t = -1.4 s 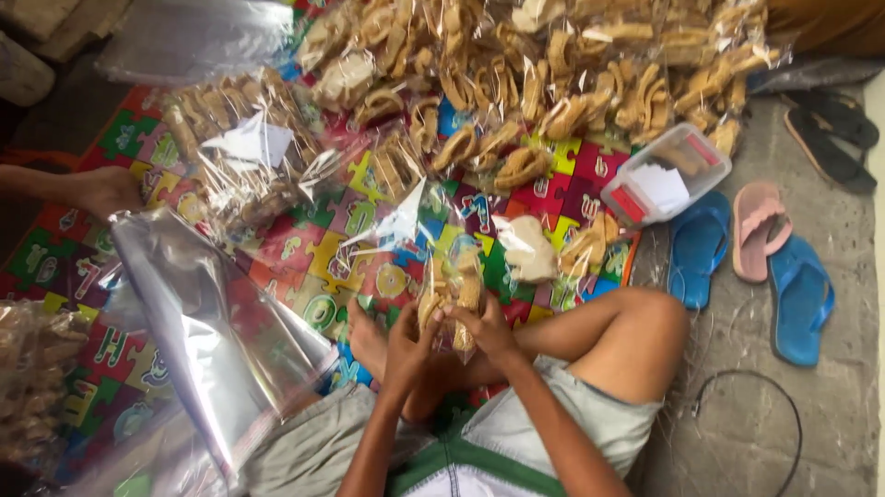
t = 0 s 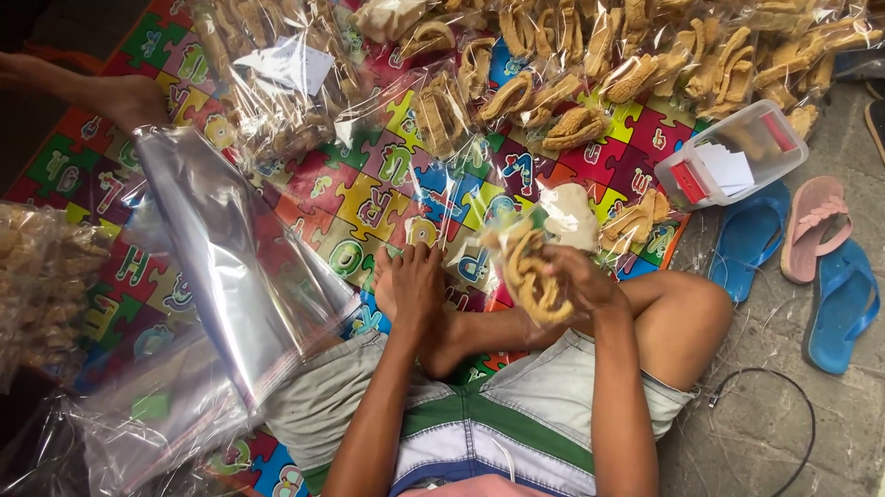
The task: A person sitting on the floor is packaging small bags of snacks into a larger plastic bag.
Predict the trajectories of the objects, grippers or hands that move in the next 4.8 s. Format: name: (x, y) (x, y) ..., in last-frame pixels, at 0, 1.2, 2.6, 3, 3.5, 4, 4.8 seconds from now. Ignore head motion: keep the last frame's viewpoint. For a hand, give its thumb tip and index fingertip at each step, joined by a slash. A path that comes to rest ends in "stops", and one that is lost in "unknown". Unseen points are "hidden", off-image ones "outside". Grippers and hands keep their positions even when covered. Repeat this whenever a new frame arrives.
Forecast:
large clear plastic bag being filled: (445, 173) (445, 175) (430, 160) (441, 170) (440, 183) (435, 185) (447, 175)
small packet of curled brown crackers: (532, 273) (456, 261) (443, 212) (447, 219) (439, 220) (418, 206) (429, 148)
left hand: (445, 254)/(437, 258) (471, 265)/(448, 241) (458, 266)/(441, 241) (467, 276)/(444, 254) (459, 283)/(453, 249) (426, 276)/(417, 245) (453, 291)/(442, 251)
right hand: (542, 265)/(522, 263) (471, 277)/(465, 270) (443, 232)/(454, 189) (484, 212)/(477, 195) (460, 261)/(450, 234) (426, 240)/(419, 200) (425, 194)/(440, 155)

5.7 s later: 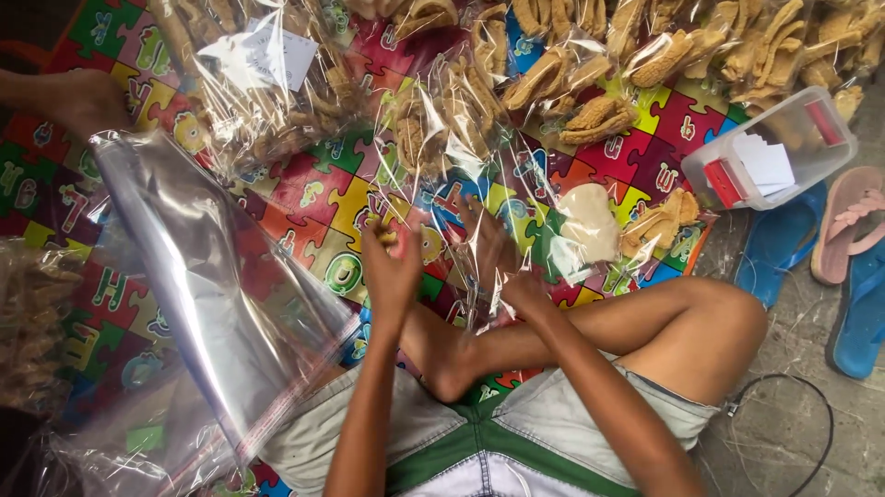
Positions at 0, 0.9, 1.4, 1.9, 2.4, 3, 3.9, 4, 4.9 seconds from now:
large clear plastic bag being filled: (456, 179) (482, 173) (471, 183) (478, 177) (474, 186) (454, 186) (454, 184) (454, 185) (465, 189)
small packet of tan crackers: (658, 224) (658, 224) (649, 206) (676, 198) (517, 319) (456, 260) (428, 212) (426, 206) (428, 151)
left hand: (420, 226)/(388, 219) (438, 254)/(431, 246) (429, 247)/(415, 251) (473, 298)/(486, 264) (468, 284)/(466, 276) (485, 292)/(491, 277) (483, 311)/(498, 294) (482, 312)/(497, 294) (480, 344)/(490, 301)
right hand: (493, 274)/(494, 260) (591, 272)/(588, 266) (634, 225)/(678, 209) (658, 241)/(681, 210) (553, 336)/(537, 308) (478, 317)/(474, 291) (488, 264)/(482, 256) (485, 261)/(479, 251) (434, 195)/(438, 166)

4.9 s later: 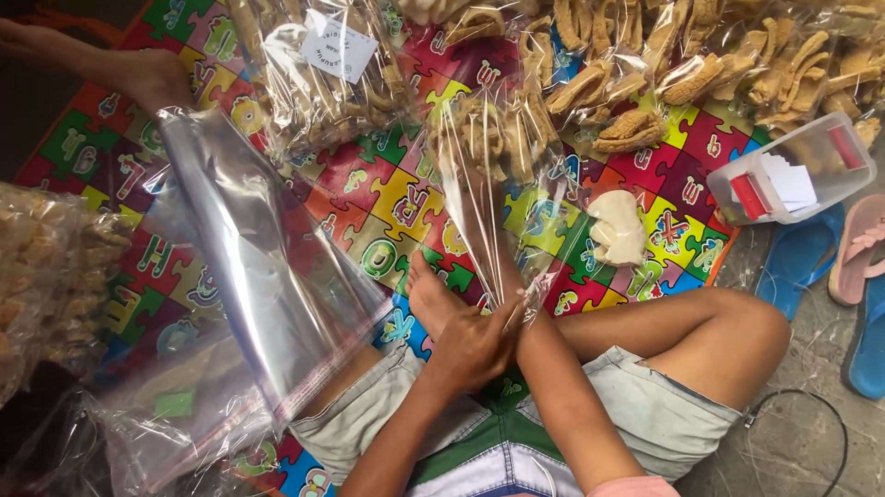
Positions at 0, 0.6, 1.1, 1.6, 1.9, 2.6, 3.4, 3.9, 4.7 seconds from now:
large clear plastic bag being filled: (501, 186) (498, 197) (492, 192) (504, 201) (515, 204) (503, 206) (502, 206) (504, 206) (501, 197)
small packet of ridged golden crackers: (629, 131) (629, 131) (629, 131) (629, 131) (629, 131) (629, 131) (629, 131) (643, 133) (670, 137)
small packet of golden cracker strips: (615, 94) (615, 94) (615, 94) (615, 94) (615, 94) (615, 94) (615, 94) (642, 105) (693, 128)
small packet of curved golden crackers: (577, 90) (577, 90) (577, 90) (577, 90) (577, 90) (577, 90) (577, 90) (577, 90) (654, 124)
left hand: (507, 335)/(522, 294) (428, 184)/(416, 188) (413, 177)/(418, 180) (415, 180)/(409, 182) (420, 173)/(411, 169) (450, 248)/(438, 249) (441, 248)/(436, 256) (441, 243)/(440, 255) (442, 234)/(437, 244)
right hand: (465, 193)/(471, 165) (444, 217)/(444, 201) (481, 187)/(480, 156) (508, 279)/(528, 231) (605, 316)/(618, 291) (658, 201)/(651, 202) (625, 211)/(650, 167) (620, 129)/(568, 94) (710, 147)/(723, 135)

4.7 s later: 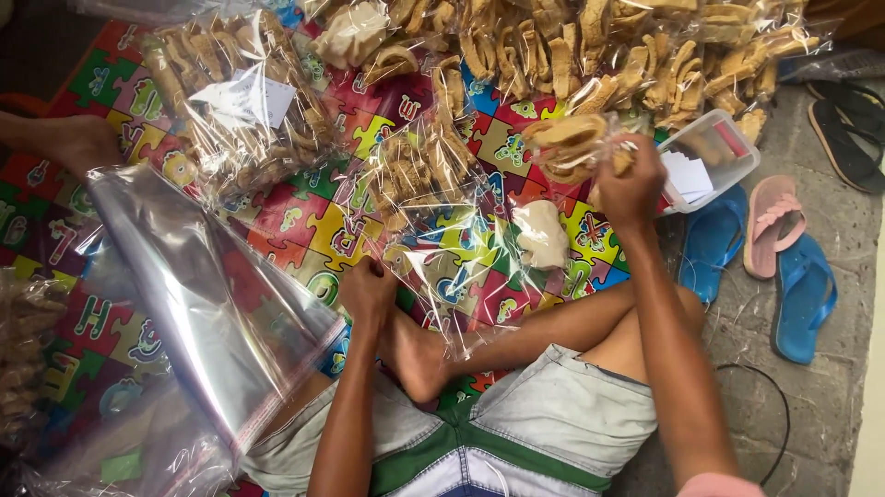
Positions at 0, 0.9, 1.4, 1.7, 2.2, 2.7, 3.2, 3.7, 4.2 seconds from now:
large clear plastic bag being filled: (436, 221) (433, 225) (435, 227) (434, 227) (437, 225) (444, 229) (447, 237) (442, 223) (438, 221)
small packet of ridged golden crackers: (570, 149) (607, 232) (625, 220) (608, 191) (589, 186) (613, 217) (528, 320) (416, 270) (391, 233)
small packet of golden cracker strips: (588, 138) (607, 188) (581, 221) stops
small packet of curved golden crackers: (556, 138) (541, 199) (517, 176) stops
left hand: (383, 264)/(381, 274) (387, 268)/(382, 273) (389, 268)/(383, 273) (388, 268)/(382, 272) (383, 262)/(376, 259) (500, 340)/(484, 297) (487, 318)/(470, 315) (473, 320)/(469, 321) (451, 324)/(428, 291)
right hand: (606, 153)/(612, 142) (639, 201)/(637, 212) (639, 213)/(632, 197) (611, 195)/(619, 191) (574, 200)/(590, 211) (604, 224)/(624, 218) (512, 340)/(518, 313) (439, 298)/(440, 266) (412, 265)/(420, 238)

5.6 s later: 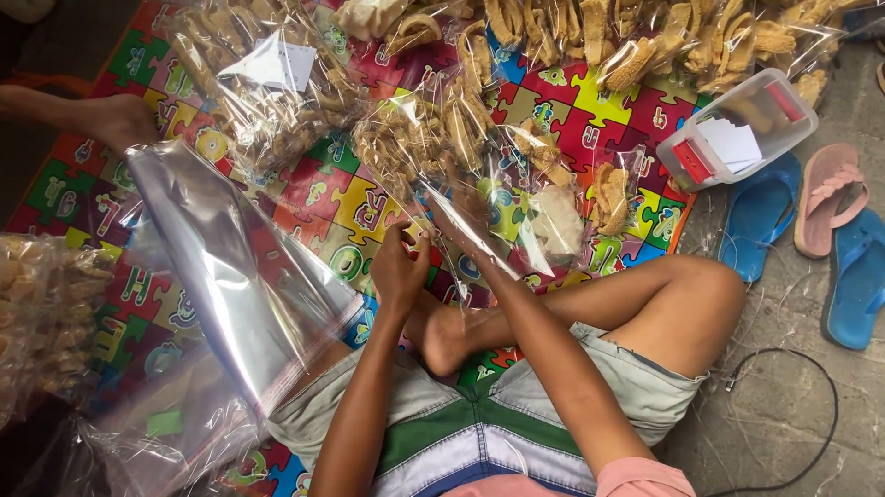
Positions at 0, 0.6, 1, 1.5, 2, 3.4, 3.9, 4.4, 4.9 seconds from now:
left hand: (423, 233)/(407, 224) (420, 231)/(410, 223) (413, 228)/(407, 222) (412, 226)/(407, 221) (413, 225)/(407, 220) (405, 237)/(396, 191) (404, 237)/(393, 192) (409, 238)/(393, 194) (411, 233)/(392, 191)
right hand: (432, 197)/(449, 158) (432, 210)/(459, 161) (459, 229)/(472, 185) (447, 225)/(464, 189) (450, 229)/(457, 186) (435, 222)/(459, 171) (422, 229)/(460, 160) (429, 223)/(465, 164) (444, 189)/(470, 160)

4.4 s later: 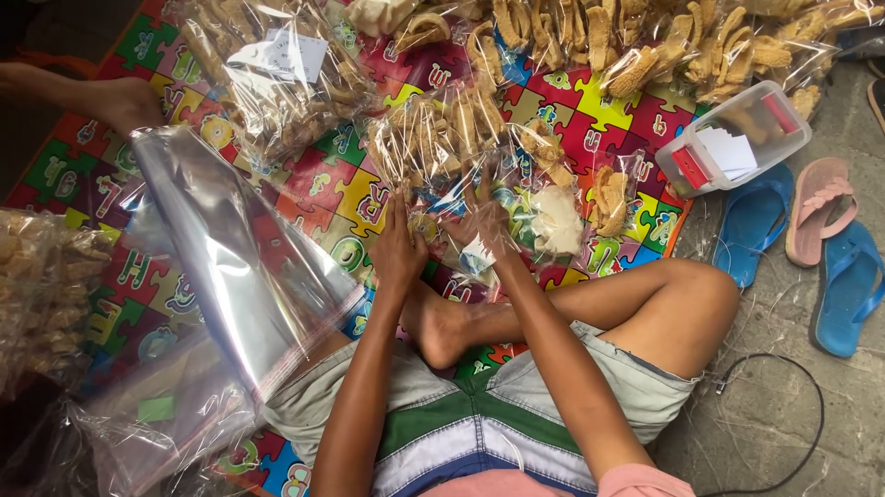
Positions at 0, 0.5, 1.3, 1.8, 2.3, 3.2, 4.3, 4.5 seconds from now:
large clear plastic bag being filled: (454, 186) (455, 183) (457, 176) (449, 172) (455, 173) (466, 169) (465, 143) (475, 145)
small packet of golden cracker strips: (608, 199) (608, 199) (608, 199) (608, 199) (608, 199) (608, 199) (621, 167) (616, 168)
left hand: (412, 231)/(398, 187) (415, 226)/(397, 184) (416, 226)/(395, 184) (415, 226)/(394, 185) (412, 228)/(397, 187) (410, 204)/(377, 184) (444, 235)/(425, 220) (446, 223)/(427, 211)
right hand: (431, 217)/(470, 160) (448, 183)/(475, 155) (447, 167)/(467, 160) (457, 173)/(453, 174) (457, 173)/(455, 163) (483, 282)/(486, 235) (607, 178)/(621, 167) (592, 190)/(623, 161)

